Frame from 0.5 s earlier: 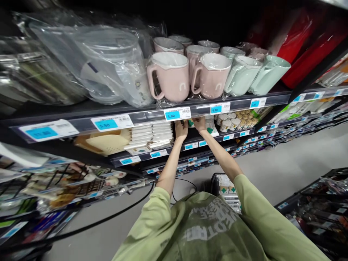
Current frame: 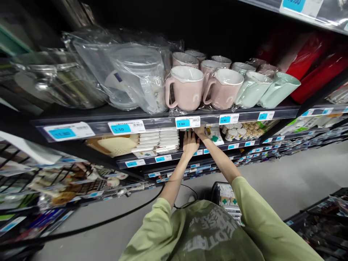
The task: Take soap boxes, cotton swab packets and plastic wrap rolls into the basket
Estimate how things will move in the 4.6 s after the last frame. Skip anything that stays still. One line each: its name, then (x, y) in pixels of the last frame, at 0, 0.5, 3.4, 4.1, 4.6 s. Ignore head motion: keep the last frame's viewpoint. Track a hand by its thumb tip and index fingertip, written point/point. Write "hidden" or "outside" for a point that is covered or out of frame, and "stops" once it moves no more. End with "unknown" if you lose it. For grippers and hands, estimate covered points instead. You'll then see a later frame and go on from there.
cotton swab packet with green clover: hidden hidden (243, 204) (252, 215) (241, 198)

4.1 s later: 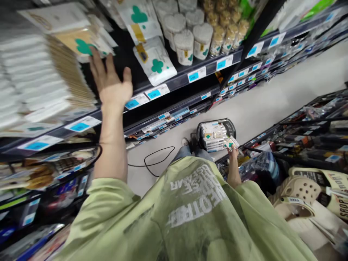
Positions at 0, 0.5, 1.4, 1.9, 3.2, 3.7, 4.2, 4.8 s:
cotton swab packet with green clover: (231, 144) (219, 136) (115, 65) (174, 81) hidden hidden hidden (72, 37)
left hand: (130, 69)/(113, 57) (128, 68)/(119, 64) (137, 77)/(115, 49) (127, 67)/(110, 48) (128, 67)/(114, 51) (117, 66)/(106, 52) (120, 68)/(102, 49) (115, 72)/(92, 48)
right hand: (232, 143)/(231, 144) (221, 135)/(221, 137) (113, 76)/(127, 57) (140, 75)/(135, 72) unknown

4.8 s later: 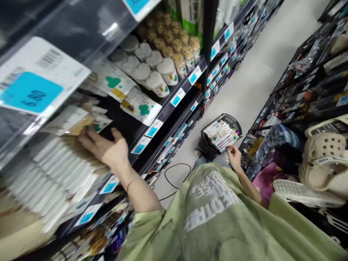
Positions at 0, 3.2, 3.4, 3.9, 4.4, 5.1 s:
cotton swab packet with green clover: hidden hidden hidden hidden (203, 153) (129, 187)
right hand: (227, 147)/(226, 148) (225, 154)/(225, 155) (224, 154)/(223, 156) unknown

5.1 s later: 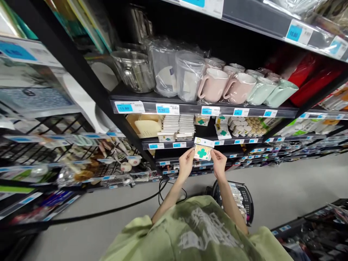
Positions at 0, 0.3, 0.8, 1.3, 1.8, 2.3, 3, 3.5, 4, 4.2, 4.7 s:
cotton swab packet with green clover: (203, 150) (200, 151) (195, 153) (207, 159) (201, 156) (205, 153) (206, 122) (205, 119) stops
left hand: (195, 150)/(196, 147) (191, 151)/(192, 146) (195, 155)/(196, 152) (205, 173)/(205, 160) (195, 156)/(197, 153) (197, 154)/(198, 151) (206, 131)/(209, 120) (202, 124)/(200, 115) stops
right hand: (211, 151)/(210, 150) (208, 153)/(207, 152) (204, 157)/(204, 152) (209, 158)/(208, 155) (209, 156)/(207, 159) (208, 154)/(209, 152) (205, 124)/(205, 121) (205, 123)/(209, 117) stops

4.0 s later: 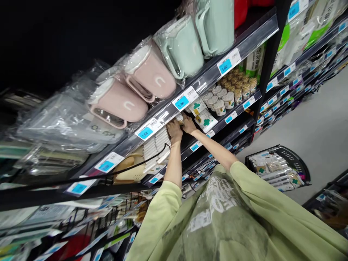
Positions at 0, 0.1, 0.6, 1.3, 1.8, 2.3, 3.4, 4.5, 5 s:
left hand: (180, 127)/(174, 119) (182, 126)/(176, 118) (182, 124)/(177, 120) (183, 123)/(180, 119) (183, 127)/(179, 117) (191, 135)/(189, 130) (188, 132)/(185, 127) (188, 132)/(181, 127) (190, 132)/(185, 123)
right hand: (182, 126)/(181, 114) (183, 125)/(183, 113) (182, 124)/(183, 113) (186, 125)/(184, 112) (189, 125)/(185, 116) unknown

